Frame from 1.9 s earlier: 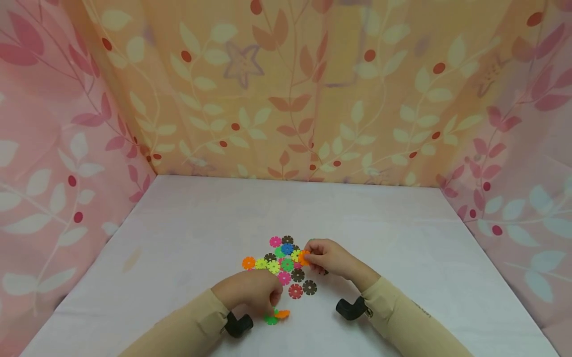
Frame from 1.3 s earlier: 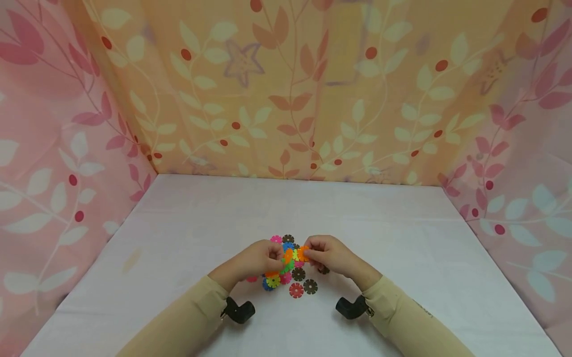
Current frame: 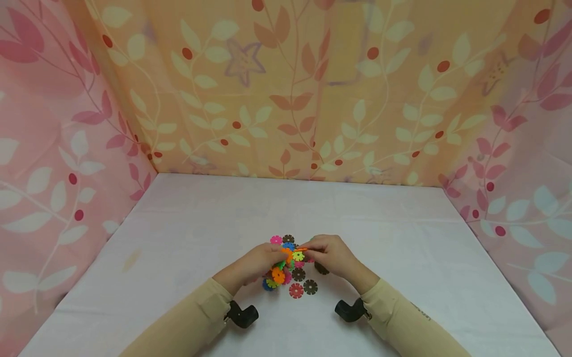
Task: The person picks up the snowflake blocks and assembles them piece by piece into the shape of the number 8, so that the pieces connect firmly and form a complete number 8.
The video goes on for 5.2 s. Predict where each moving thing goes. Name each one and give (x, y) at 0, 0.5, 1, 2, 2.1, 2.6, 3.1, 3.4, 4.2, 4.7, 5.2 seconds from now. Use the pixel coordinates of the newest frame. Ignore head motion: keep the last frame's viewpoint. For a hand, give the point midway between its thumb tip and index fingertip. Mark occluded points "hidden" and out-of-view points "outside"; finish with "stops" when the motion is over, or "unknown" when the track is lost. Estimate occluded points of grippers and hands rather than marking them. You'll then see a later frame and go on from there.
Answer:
green and orange snowflake block assembly: (282, 267) (281, 268) (285, 265) (280, 253) (279, 253) (278, 253) (279, 255) (279, 253) (282, 259) (281, 257) (281, 266)
orange snowflake block: (301, 249) (299, 255) (301, 256) (302, 246) (302, 246) (302, 244) (300, 252) (297, 250) (296, 244) (284, 235) (289, 247)
left hand: (288, 263) (286, 264) (289, 266) (290, 256) (291, 254) (293, 258) (292, 263) (294, 259) (291, 254) (285, 247) (289, 248)
right hand: (299, 255) (299, 256) (304, 257) (302, 247) (302, 247) (303, 246) (299, 253) (297, 251) (303, 251) (321, 271) (321, 268)

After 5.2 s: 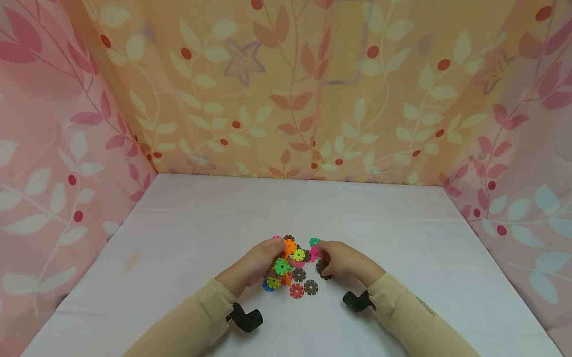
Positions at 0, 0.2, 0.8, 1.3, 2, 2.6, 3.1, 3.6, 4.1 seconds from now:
green and orange snowflake block assembly: (282, 267) (282, 269) (281, 266) (281, 267) (283, 267) (287, 276) (292, 286) (290, 287) (287, 284)
orange snowflake block: (290, 247) (290, 249) (292, 248) (292, 248) (291, 248) (297, 256) (297, 266) (288, 266) (286, 265)
brown snowflake block: (322, 266) (323, 261) (304, 246) (303, 246) (300, 248) (304, 249) (305, 253) (297, 252) (294, 250)
brown snowflake block: hidden (325, 274) (325, 274) (325, 274) (325, 274) (325, 274) (325, 274) (325, 274) (316, 260)
left hand: (289, 249) (289, 253) (292, 251) (293, 251) (291, 251) (299, 253) (307, 260) (301, 254) (298, 255)
right hand: (322, 268) (318, 268) (302, 252) (302, 252) (298, 252) (304, 253) (301, 258) (319, 271) (316, 265)

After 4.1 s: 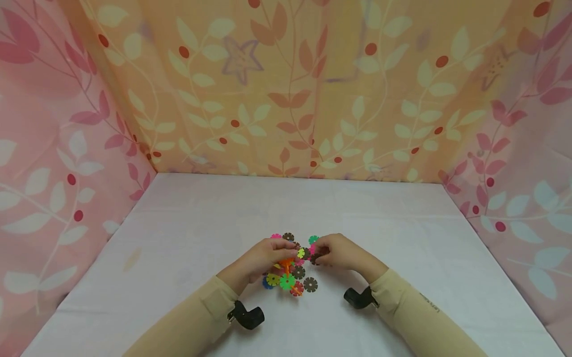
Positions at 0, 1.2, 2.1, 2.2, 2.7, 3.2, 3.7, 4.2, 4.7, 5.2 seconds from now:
green and orange snowflake block assembly: (287, 282) (278, 278) (280, 279) (284, 283) (289, 291) (292, 287) (292, 286) (292, 287) (296, 291) (292, 292)
brown snowflake block: (316, 258) (304, 254) (302, 247) (302, 248) (297, 249) (291, 244) (289, 242) (291, 244) stops
yellow snowflake block: (300, 253) (300, 253) (300, 253) (300, 253) (300, 253) (300, 253) (300, 249) (310, 243) (305, 240) (302, 240)
left hand: (297, 253) (302, 261) (299, 256) (300, 259) (295, 255) (290, 249) (289, 244) (290, 247) stops
right hand: (315, 263) (307, 252) (300, 248) (300, 249) (301, 242) (299, 256) (295, 256) (309, 249) (305, 246) (302, 246)

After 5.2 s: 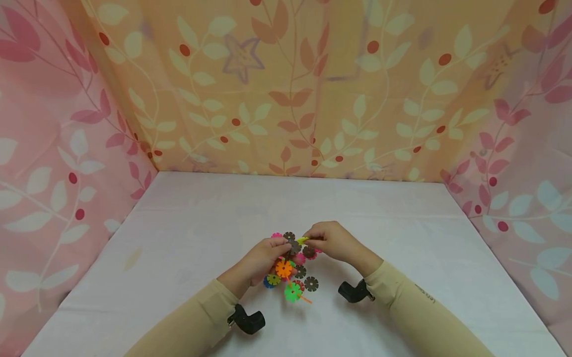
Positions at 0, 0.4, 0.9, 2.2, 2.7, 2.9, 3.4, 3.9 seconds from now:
green and orange snowflake block assembly: (293, 292) (290, 290) (284, 295) (299, 299) (299, 295) (301, 287) (306, 286) (310, 290)
orange snowflake block: (283, 269) (281, 267) (281, 271) (285, 281) (283, 278) (283, 273) (288, 272) (291, 276)
brown snowflake block: (292, 247) (292, 248) (288, 255) (287, 264) (282, 259) (280, 255) (282, 254) (286, 256)
yellow snowflake block: (303, 240) (301, 242) (297, 248) (296, 248) (292, 245) (289, 237) (290, 237) (294, 242)
brown snowflake block: (309, 252) (309, 252) (309, 252) (309, 252) (311, 252) (316, 248) (315, 238) (309, 236)
right hand: (303, 245) (301, 247) (300, 253) (308, 253) (311, 254) (313, 254) (313, 242) (307, 239)

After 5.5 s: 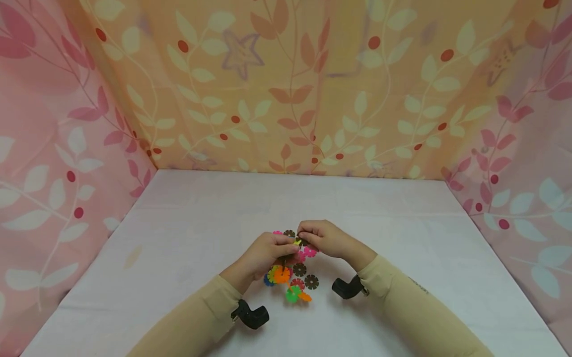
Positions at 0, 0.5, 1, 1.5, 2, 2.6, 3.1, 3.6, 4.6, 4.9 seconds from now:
green and orange snowflake block assembly: (294, 294) (301, 299) (297, 301) (300, 294) (298, 295) (300, 294) (304, 300) (325, 301) (315, 298) (312, 296)
orange snowflake block: (282, 275) (285, 283) (281, 283) (282, 279) (279, 278) (281, 279) (285, 285) (305, 297) (297, 296) (294, 294)
brown snowflake block: (285, 260) (286, 264) (283, 262) (281, 257) (280, 256) (281, 257) (285, 263) (295, 276) (284, 277) (282, 275)
yellow snowflake block: (298, 243) (293, 246) (288, 250) (284, 245) (284, 244) (283, 244) (286, 249) (295, 264) (285, 265) (283, 263)
brown snowflake block: (302, 239) (297, 241) (294, 242) (292, 239) (291, 239) (292, 239) (293, 244) (297, 257) hidden hidden
red snowflake block: (322, 246) (322, 246) (319, 243) (302, 235) (301, 234) (299, 235) (298, 241) (304, 247) (293, 247) (293, 246)
left hand: (299, 251) (296, 252) (294, 246) (291, 241) (290, 240) (289, 241) (291, 245) (307, 252) (295, 251) (294, 249)
right hand: (298, 241) (314, 236) (317, 244) (303, 237) (301, 237) (299, 238) (299, 243) (304, 250) (313, 242) (303, 238)

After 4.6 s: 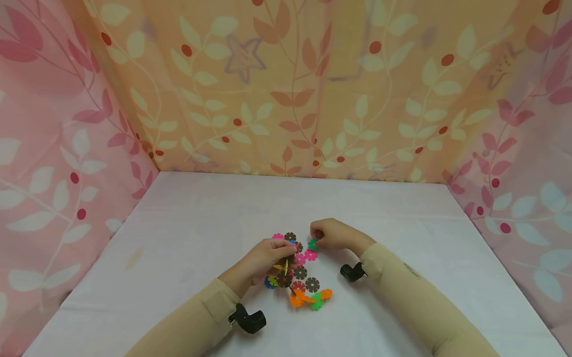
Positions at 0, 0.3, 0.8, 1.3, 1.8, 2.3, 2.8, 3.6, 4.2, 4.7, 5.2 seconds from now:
green and orange snowflake block assembly: (316, 300) (313, 298) (312, 300) (313, 303) (312, 305) (319, 298) (324, 297) (324, 297) (321, 303) (314, 313) (324, 307)
orange snowflake block: (298, 298) (295, 296) (294, 296) (296, 299) (294, 300) (302, 300) (307, 307) (305, 305) (301, 309) (293, 312) (304, 315)
brown snowflake block: (291, 290) (290, 288) (289, 288) (290, 289) (290, 290) hidden hidden (296, 299) (292, 302) (285, 303) (294, 309)
brown snowflake block: (285, 279) (283, 277) (282, 277) (283, 279) (284, 278) (287, 284) (289, 294) (288, 292) (283, 293) (277, 293) (284, 301)
yellow snowflake block: (286, 267) (284, 266) (284, 266) (285, 267) (286, 266) (288, 273) (287, 284) (285, 281) (282, 282) (277, 281) (283, 290)
red snowflake block: (294, 249) (294, 248) (295, 247) hidden hidden hidden (289, 262) (286, 260) (285, 258) (284, 259) hidden
teal snowflake block: (313, 243) (306, 241) (305, 239) (303, 240) (303, 243) (301, 244) (294, 250) (292, 248) (291, 249) (292, 251) (292, 260)
pink snowflake block: (311, 255) (311, 255) (311, 255) (311, 255) (311, 255) (311, 255) (311, 255) (301, 242) (301, 245) (299, 246) (297, 251)
right hand: (314, 244) (305, 240) (303, 239) (302, 242) (302, 243) (299, 247) (312, 254) (304, 246) (302, 248) (300, 252) (298, 255)

